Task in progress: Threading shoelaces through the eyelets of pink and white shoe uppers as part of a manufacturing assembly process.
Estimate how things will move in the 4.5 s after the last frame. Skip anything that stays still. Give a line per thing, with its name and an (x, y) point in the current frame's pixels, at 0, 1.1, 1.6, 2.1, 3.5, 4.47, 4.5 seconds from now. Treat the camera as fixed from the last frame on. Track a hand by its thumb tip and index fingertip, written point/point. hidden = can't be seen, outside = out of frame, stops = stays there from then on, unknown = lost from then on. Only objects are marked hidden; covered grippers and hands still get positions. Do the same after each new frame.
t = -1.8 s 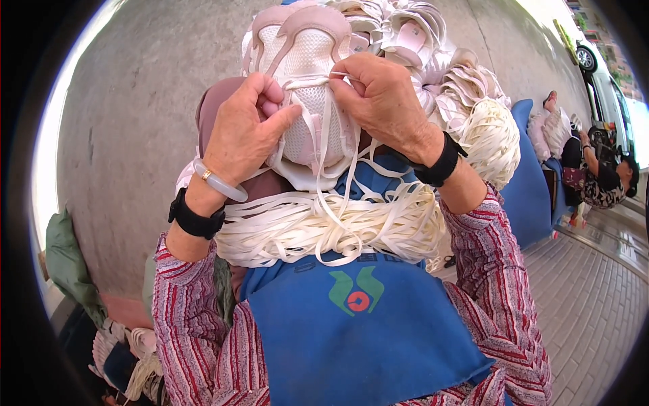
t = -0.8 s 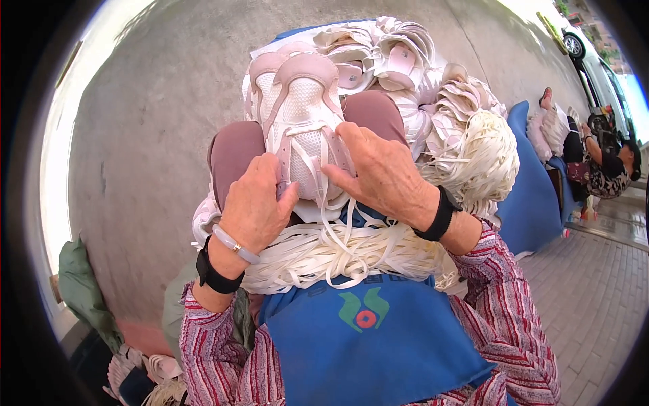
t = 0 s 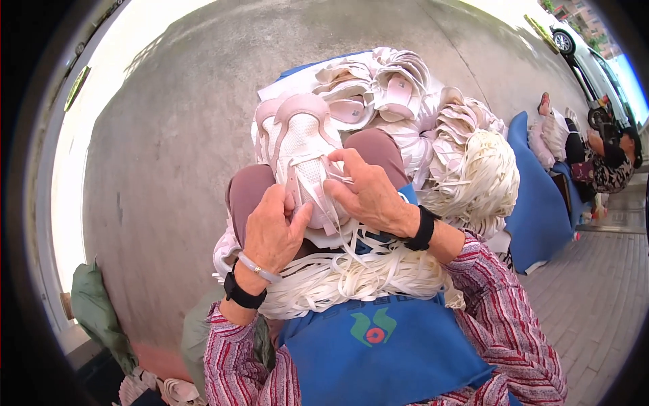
left hand: (306, 208)/(287, 208) (303, 194)/(290, 206) (306, 183)/(289, 199) (312, 195)/(291, 209) (287, 182)/(284, 173) (301, 153)/(289, 159) (302, 153)/(289, 159)
right hand: (331, 182)/(335, 159) (325, 152)/(324, 152) (332, 152)/(336, 153) (330, 151)/(334, 158) (326, 165)/(323, 157) (340, 171)/(341, 162) (340, 168)/(344, 157)

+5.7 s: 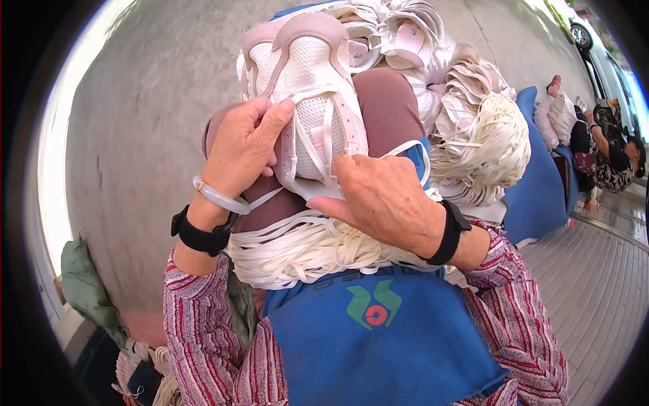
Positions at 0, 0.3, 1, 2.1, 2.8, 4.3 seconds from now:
white shoelace: (327, 127) (323, 134) (316, 149) (276, 215) (345, 166) (338, 188)
left hand: (285, 99)/(280, 129) (296, 140)/(278, 167) (298, 183)/(270, 177) (269, 128)/(300, 137) (211, 112)/(224, 115) (161, 136)/(167, 140)
right hand: (320, 206)/(353, 183) (338, 185)/(352, 182) (342, 183)/(351, 171) (323, 331)/(335, 317) (500, 138)/(486, 140) (534, 135)/(513, 128)

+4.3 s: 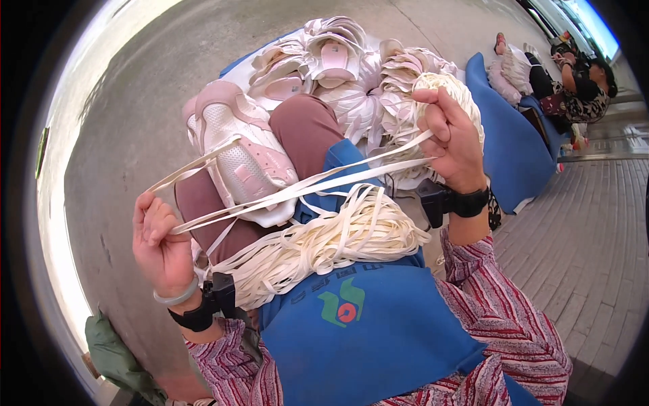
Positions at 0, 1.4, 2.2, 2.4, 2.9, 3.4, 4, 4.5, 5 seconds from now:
white shoelace: (253, 206) (218, 206) (178, 239) (178, 233) (193, 226) (196, 222) (193, 227) (193, 284) (278, 215)
left hand: (140, 202)/(143, 204) (108, 206)/(107, 215) (92, 202)/(90, 204) (92, 196)/(91, 204) (100, 196)/(99, 201) (101, 197)/(101, 195) (97, 201)/(98, 210) (106, 242)/(124, 267) (342, 281)/(339, 291)
right hand: (444, 92)/(415, 96) (360, 119)/(341, 128) (290, 262)/(293, 273) (292, 252)/(297, 269) (313, 235)/(301, 241) (330, 235)/(321, 240) (343, 236)/(340, 250) (345, 267)/(338, 256) (261, 212)/(259, 200)

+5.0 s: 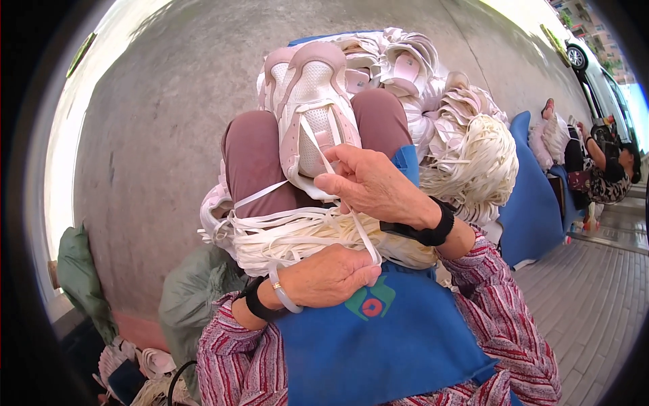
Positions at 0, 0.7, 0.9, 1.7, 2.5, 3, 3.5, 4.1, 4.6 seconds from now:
white shoelace: (340, 188) (336, 178) (327, 178) (307, 158) (307, 114) (310, 121) stops
left hand: (381, 269)/(368, 280) (382, 270)/(364, 284) (386, 271)/(367, 283) (301, 148)/(324, 149) (147, 198)/(152, 216) (99, 249)/(102, 233) (289, 138)/(287, 132) (279, 132)/(270, 139) (296, 133)/(287, 145)
right hand: (323, 179)/(321, 167) (335, 184)/(341, 173) (333, 189)/(339, 195) (330, 209)/(339, 209) (425, 125)/(418, 133) (429, 102)/(427, 100) (366, 117)/(358, 106) (354, 136)/(364, 143) (345, 138)/(345, 134)

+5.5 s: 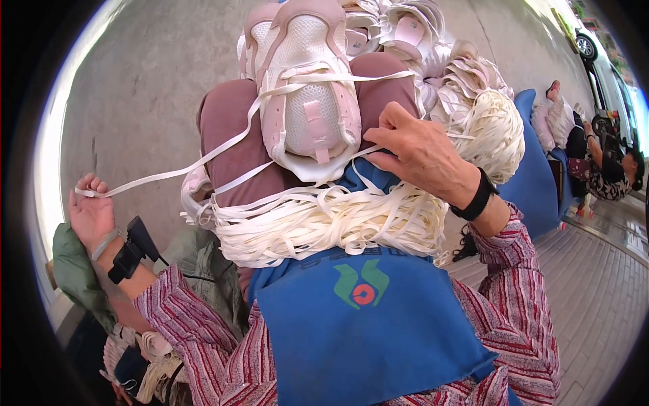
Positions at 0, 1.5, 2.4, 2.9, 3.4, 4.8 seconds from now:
white shoelace: (294, 85) (303, 82) (304, 80) (305, 80) (315, 77) (301, 80)
left hand: (75, 187)/(83, 183) (264, 126)/(268, 137) (258, 103)/(257, 97) (266, 94)/(261, 99) (281, 91)/(274, 86) (287, 113)/(281, 99)
right hand: (377, 155)/(381, 146) (371, 112)/(370, 109) (349, 81)/(351, 78) (345, 81)/(352, 77) (339, 118)/(354, 86) (346, 93)/(347, 87)

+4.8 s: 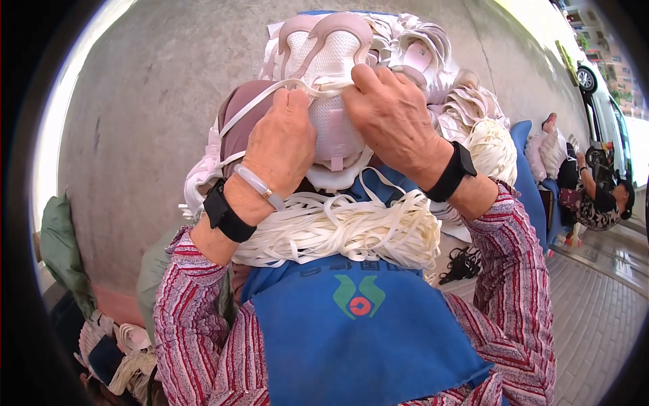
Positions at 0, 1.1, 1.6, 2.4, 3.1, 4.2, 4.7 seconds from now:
pink and white shoe upper: (333, 96) (327, 88) (332, 94) (332, 95) (331, 91) (327, 90) (325, 85)
white shoelace: (322, 89) (307, 88) (338, 106) (366, 123) (328, 94) (317, 93) (326, 82)
left hand: (304, 118)/(300, 104) (294, 137)/(291, 94) (341, 181)/(322, 116) (322, 143)/(324, 171) (299, 142)/(298, 162) (306, 51)/(290, 55) (289, 94)/(288, 92)
right hand: (362, 107)/(364, 101) (323, 110)/(330, 113) (518, 213)/(504, 221) (586, 285)/(574, 286) (334, 131)/(353, 112) (318, 139)/(338, 125) (314, 117)/(319, 109)

